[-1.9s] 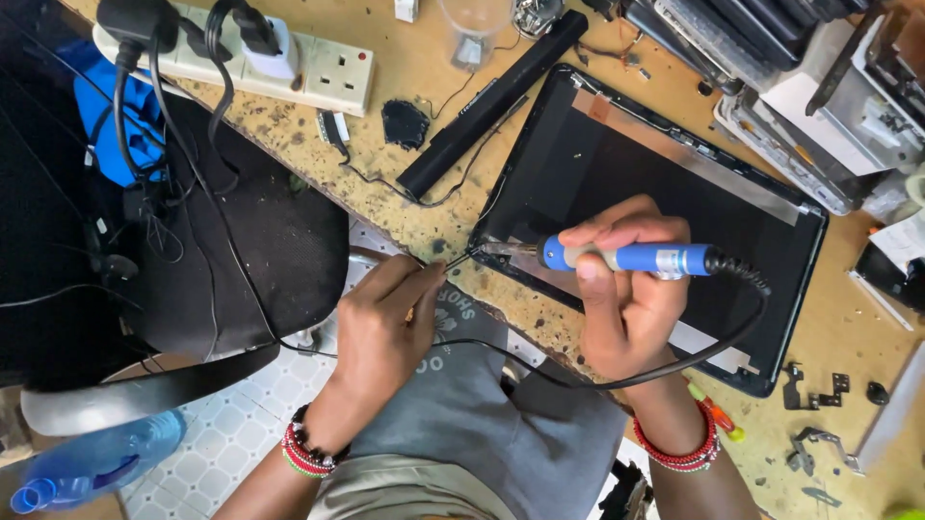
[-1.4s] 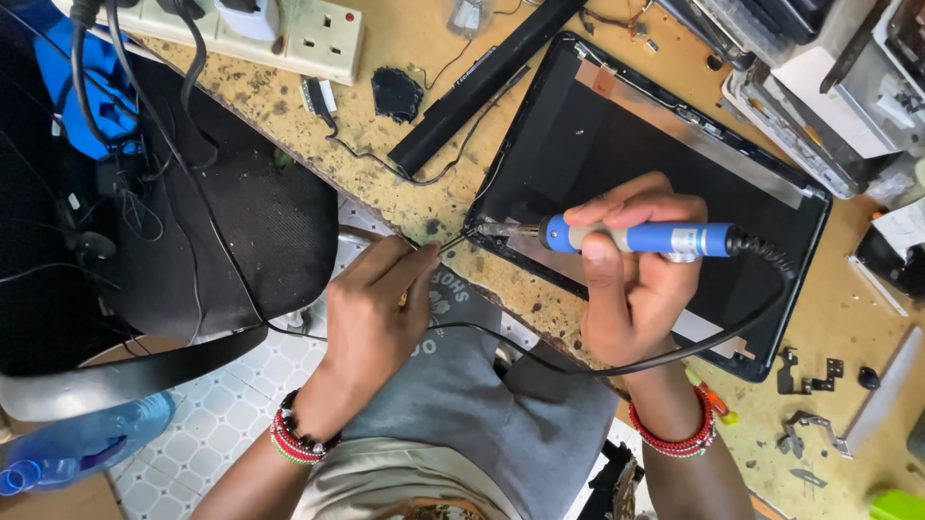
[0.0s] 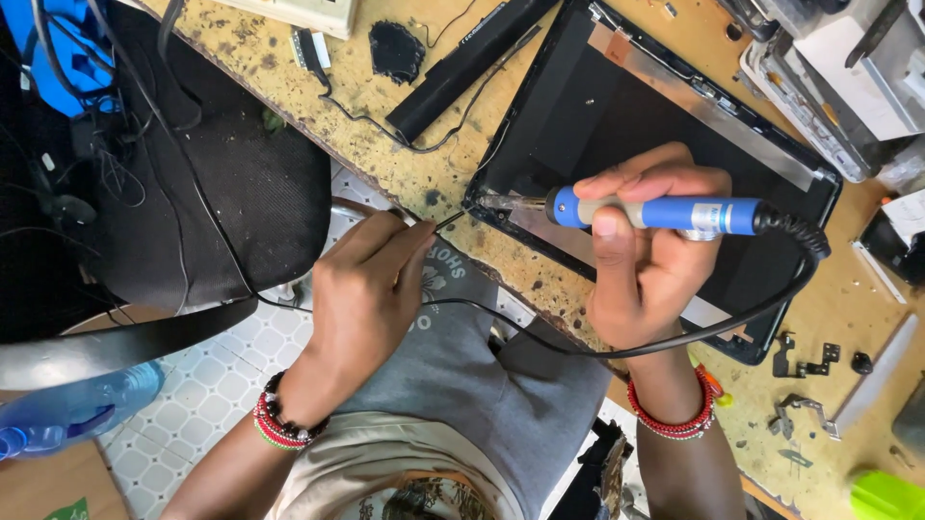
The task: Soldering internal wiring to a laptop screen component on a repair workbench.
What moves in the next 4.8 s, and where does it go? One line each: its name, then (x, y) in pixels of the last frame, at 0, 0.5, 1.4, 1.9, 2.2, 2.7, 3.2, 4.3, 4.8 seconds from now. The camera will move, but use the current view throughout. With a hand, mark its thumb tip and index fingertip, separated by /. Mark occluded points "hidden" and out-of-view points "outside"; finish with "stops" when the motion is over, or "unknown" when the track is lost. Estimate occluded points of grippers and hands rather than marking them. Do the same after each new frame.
blue and grey soldering iron: (626, 212) (624, 211) (624, 208) (624, 209) (625, 207) (618, 216) (613, 232) (614, 244) (605, 276)
right hand: (610, 207)/(636, 195) (607, 207)/(639, 190) (606, 204)/(634, 188) (602, 206)/(632, 190) (604, 201)/(633, 186) (595, 213)/(626, 196) (591, 229)/(625, 215) (596, 236)/(626, 224) (591, 267)/(624, 260)

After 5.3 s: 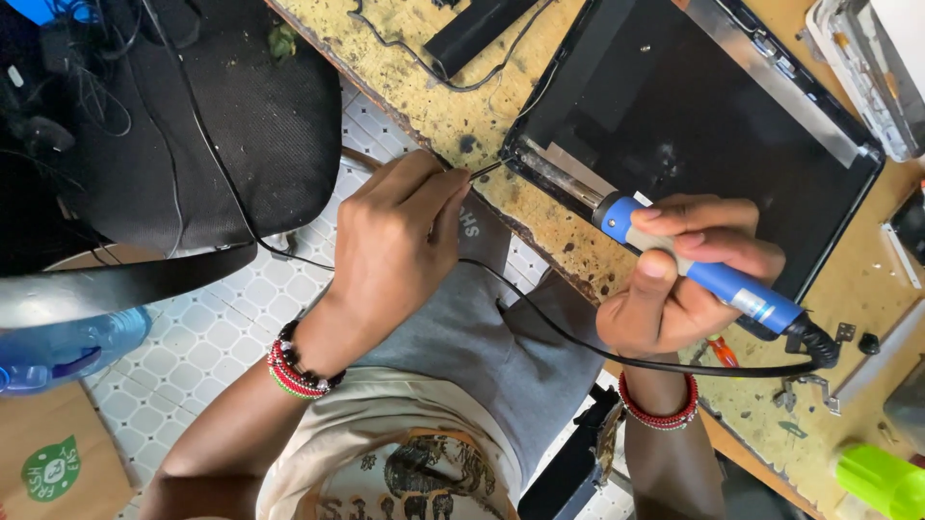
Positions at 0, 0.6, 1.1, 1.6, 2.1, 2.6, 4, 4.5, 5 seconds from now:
blue and grey soldering iron: (665, 256) (653, 260) (656, 259) (650, 265) (653, 264) (653, 263) (661, 258) (691, 224) (684, 223)
right hand: (653, 245)/(687, 238) (646, 257)/(675, 249) (648, 253)/(680, 248) (643, 263)/(673, 258) (647, 260)/(676, 250) (649, 259)/(676, 251) (666, 250)/(688, 250) (701, 226)/(721, 211) (692, 226)/(716, 212)

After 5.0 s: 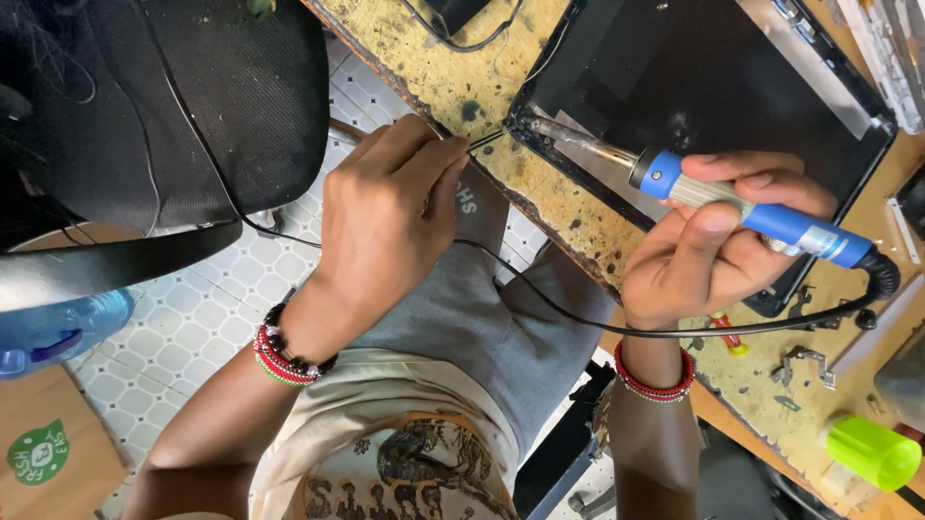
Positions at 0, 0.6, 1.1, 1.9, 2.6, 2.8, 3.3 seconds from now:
blue and grey soldering iron: (713, 198) (699, 213) (688, 224) (707, 229) (699, 221) (743, 239) (785, 315)
right hand: (722, 201)/(748, 186) (705, 210)/(730, 204) (686, 225)/(719, 217) (718, 225)/(743, 221) (708, 218)/(728, 209) (759, 237)/(791, 244) (811, 348)/(830, 345)

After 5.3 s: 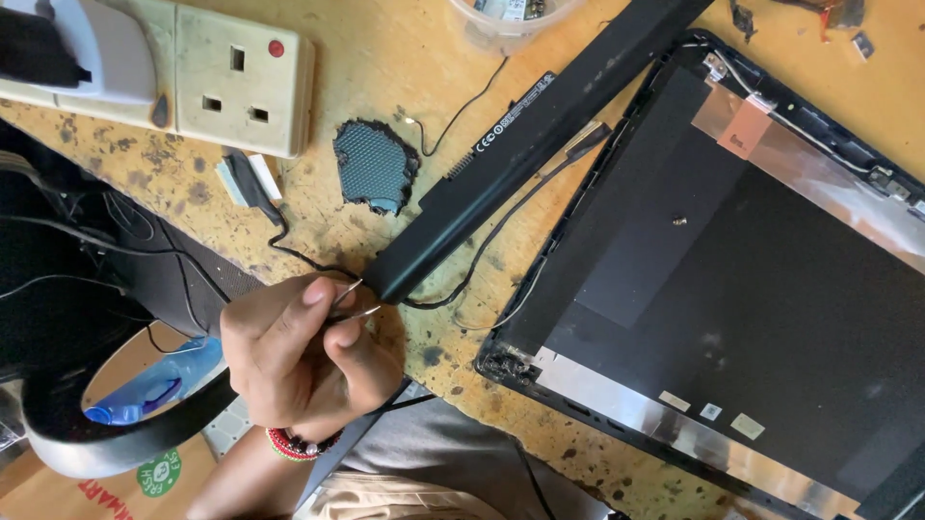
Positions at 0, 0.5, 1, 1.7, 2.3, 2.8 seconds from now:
metal tweezers: (338, 308) (360, 314) (362, 306) (321, 339) (320, 342) (327, 359)
left hand: (343, 329)/(323, 275) (352, 332)/(337, 288) (339, 339)/(341, 300) (300, 370)/(302, 328) (300, 370)/(303, 331) (320, 389)/(319, 325)

